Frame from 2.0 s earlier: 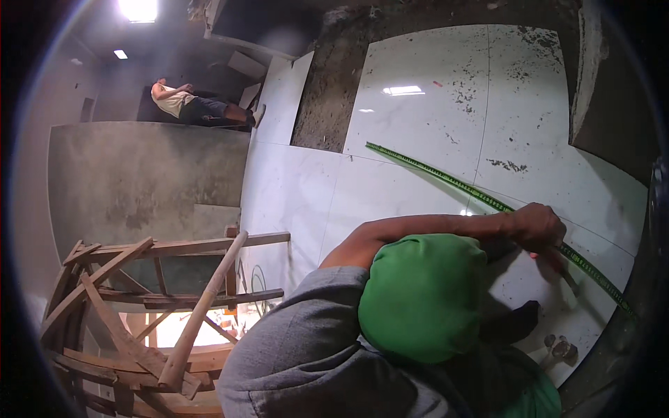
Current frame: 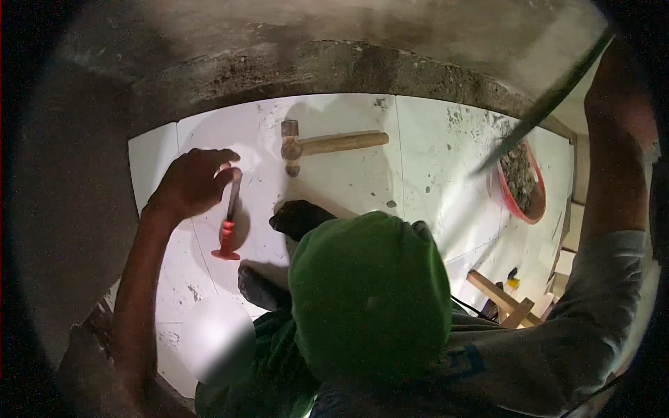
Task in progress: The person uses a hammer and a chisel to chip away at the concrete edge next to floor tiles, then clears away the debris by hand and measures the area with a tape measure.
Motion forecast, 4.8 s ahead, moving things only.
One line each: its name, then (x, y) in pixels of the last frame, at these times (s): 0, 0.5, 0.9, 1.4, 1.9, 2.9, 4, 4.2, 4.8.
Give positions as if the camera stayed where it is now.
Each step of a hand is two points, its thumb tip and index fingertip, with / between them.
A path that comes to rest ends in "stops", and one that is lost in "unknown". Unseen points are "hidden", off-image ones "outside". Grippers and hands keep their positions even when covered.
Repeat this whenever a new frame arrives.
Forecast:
green measuring tape: hidden (364, 96) (390, 149) (394, 145) stops
hammer with wooden handle: (319, 144) (317, 147) (274, 165) (251, 164) stops
left hand: (234, 176)/(233, 166) (300, 163)/(304, 140) (245, 165)/(261, 141) (179, 220)/(183, 211) (192, 246)/(194, 239) (198, 246)/(200, 240) stops

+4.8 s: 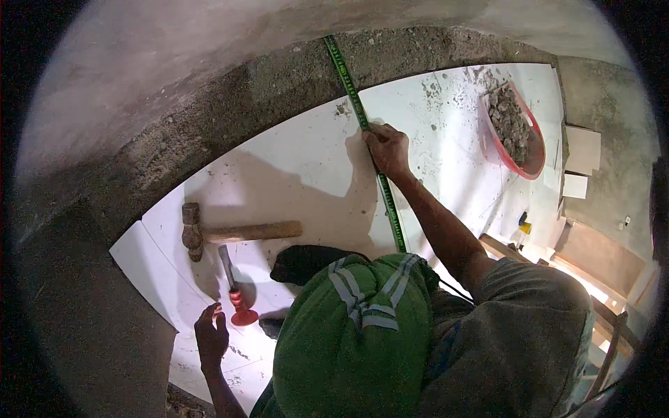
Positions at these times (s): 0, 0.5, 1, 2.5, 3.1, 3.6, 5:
green measuring tape: (370, 141) (370, 142) (371, 142) (370, 142) (371, 143) (370, 143) (266, 201)
hammer with wooden handle: (228, 234) (228, 234) (228, 234) (228, 234) (228, 234) (228, 234) (238, 252)
left hand: (220, 313)/(218, 306) (221, 312)/(218, 306) (221, 312)/(218, 305) (223, 310)/(220, 303) (223, 313)/(222, 304) (223, 310)/(221, 302) (212, 244)/(201, 232)
right hand: (369, 134)/(367, 129) (367, 135)/(369, 127) (369, 133)/(368, 129) (368, 134)/(368, 126) (367, 134)/(368, 124) (368, 134)/(368, 125) (283, 194)/(274, 189)

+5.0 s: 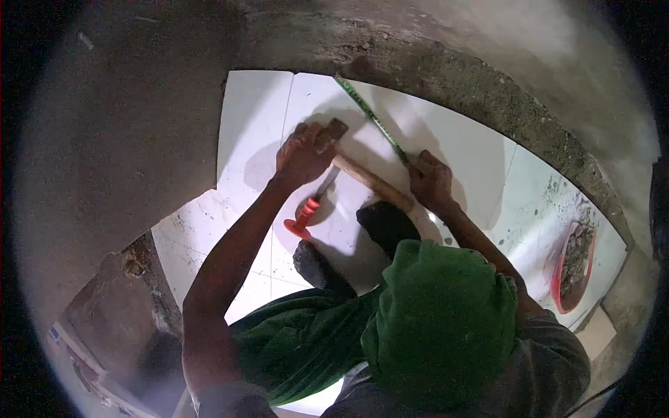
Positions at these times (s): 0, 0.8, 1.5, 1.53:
green measuring tape: (402, 157) (387, 140) (421, 134) (421, 135)
hammer with wooden handle: (355, 170) (332, 197) stops
left hand: (332, 147)/(331, 131) (305, 190)/(295, 175) (335, 128)/(328, 95) (324, 125)/(314, 93)
right hand: (420, 163)/(416, 154) (399, 146)/(394, 136) (429, 143)/(426, 136) (429, 144)/(425, 135)

